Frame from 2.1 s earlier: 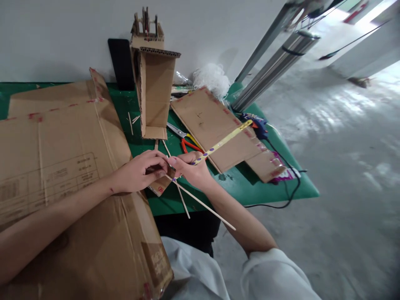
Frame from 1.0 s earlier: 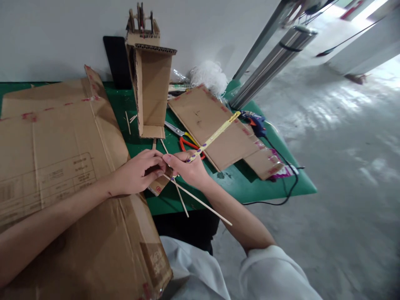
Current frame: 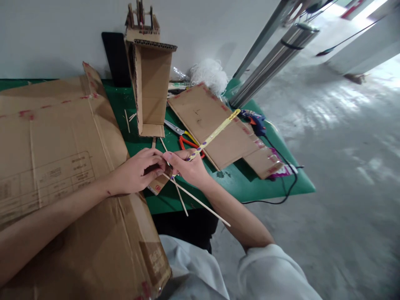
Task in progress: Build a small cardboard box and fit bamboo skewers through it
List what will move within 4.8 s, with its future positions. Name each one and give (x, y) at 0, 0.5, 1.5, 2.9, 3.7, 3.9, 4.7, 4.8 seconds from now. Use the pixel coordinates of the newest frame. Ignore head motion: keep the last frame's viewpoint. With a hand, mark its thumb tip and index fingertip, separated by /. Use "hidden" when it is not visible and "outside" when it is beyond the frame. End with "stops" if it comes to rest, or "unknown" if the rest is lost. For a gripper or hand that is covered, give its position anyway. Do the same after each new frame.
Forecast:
bamboo skewer: (196, 199) (196, 200) (196, 199) (184, 183) (182, 171) (182, 171) (190, 158) (191, 158)
yellow pen with purple dots: (206, 143) (206, 143) (205, 144) (215, 213) (214, 195) (213, 195) (210, 183) (212, 184)
left hand: (163, 170)/(164, 173) (163, 170)/(164, 173) (163, 171)/(165, 172) (162, 178)/(160, 172) (158, 189)/(164, 174) (157, 189)/(164, 175) (158, 191)/(165, 163) (161, 197)/(166, 163)
right hand: (164, 152)/(175, 174) (166, 151)/(177, 174) (163, 154)/(175, 174) (182, 186)/(182, 187) (186, 171)/(188, 175) (185, 172)/(187, 175) (183, 165)/(183, 167) (184, 164)/(184, 167)

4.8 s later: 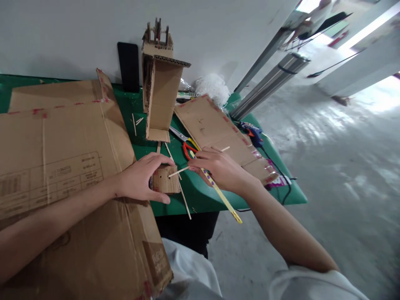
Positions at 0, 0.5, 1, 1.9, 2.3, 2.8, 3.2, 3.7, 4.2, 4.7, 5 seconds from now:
bamboo skewer: (198, 163) (197, 162) (196, 163) (195, 168) (195, 169) (195, 171) (196, 171) (197, 171) (197, 171) (193, 172) (190, 173)
yellow pen with purple dots: (216, 188) (217, 189) (217, 189) (216, 194) stops
left hand: (168, 199)/(174, 167) (149, 184)/(178, 170) (147, 171)/(171, 166) (148, 173)/(170, 165) (149, 173)/(170, 166) (148, 172)/(170, 166) (149, 172)/(169, 166) (148, 172)/(170, 166) (149, 172)/(170, 165) (170, 176)/(170, 175) (175, 176)/(171, 177)
right hand: (190, 168)/(189, 171) (191, 167)/(189, 170) (190, 169)/(188, 171) (190, 172)/(192, 180) stops

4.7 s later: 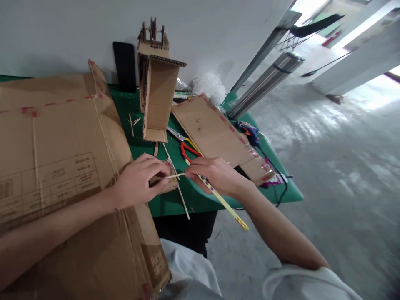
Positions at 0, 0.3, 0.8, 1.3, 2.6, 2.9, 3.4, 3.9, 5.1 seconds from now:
bamboo skewer: (190, 172) (188, 174) (186, 174) (196, 171) (197, 171) (197, 171) (197, 171) (197, 171) (204, 175)
yellow pen with purple dots: (217, 195) (216, 195) (250, 206) (217, 154) (217, 155) (217, 155) (217, 154) (218, 156) (272, 148)
right hand: (191, 175)/(188, 179) (190, 175)/(187, 179) (190, 161)/(183, 169) (172, 156)/(192, 170) (173, 157)/(189, 171) (173, 156)/(189, 171) (173, 157)/(190, 171) (172, 157)/(189, 171) (274, 148)/(303, 136)

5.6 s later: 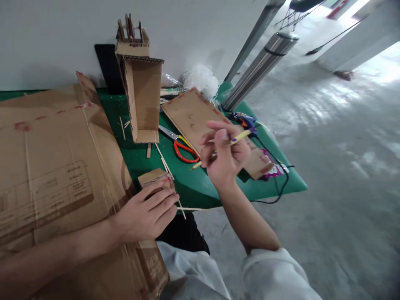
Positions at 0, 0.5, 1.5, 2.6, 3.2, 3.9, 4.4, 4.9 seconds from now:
small cardboard box: (154, 181) (135, 155) stops
bamboo skewer: (199, 209) (179, 171) (158, 178) stops
yellow pen with purple dots: (225, 147) (194, 145) (187, 167) stops
left hand: (171, 209)/(175, 204) (150, 174)/(152, 173) (152, 181)/(151, 184) stops
right hand: (222, 132)/(208, 129) (182, 142)/(180, 154) (153, 167)/(173, 176) stops

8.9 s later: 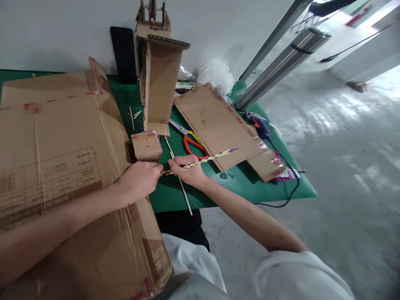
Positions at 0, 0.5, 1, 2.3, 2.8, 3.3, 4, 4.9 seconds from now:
bamboo skewer: (166, 172) (166, 172) (166, 172) (166, 172) (166, 172) (165, 172) (166, 171) (172, 152)
yellow pen with purple dots: (201, 161) (201, 162) (201, 162) (201, 162) (201, 162) (201, 162) (205, 162) (202, 175)
left hand: (160, 173)/(157, 177) (160, 172)/(157, 176) (160, 172)/(157, 176) (160, 173)/(158, 176) (160, 172)/(158, 176) (160, 172)/(157, 176) (160, 172)/(158, 176) (153, 163)/(144, 129)
right hand: (166, 159)/(183, 172) (168, 158)/(183, 171) (167, 159)/(183, 171) (168, 159)/(183, 170) (167, 160)/(182, 172) (167, 160)/(183, 171) (171, 155)/(178, 171) (177, 156)/(173, 155)

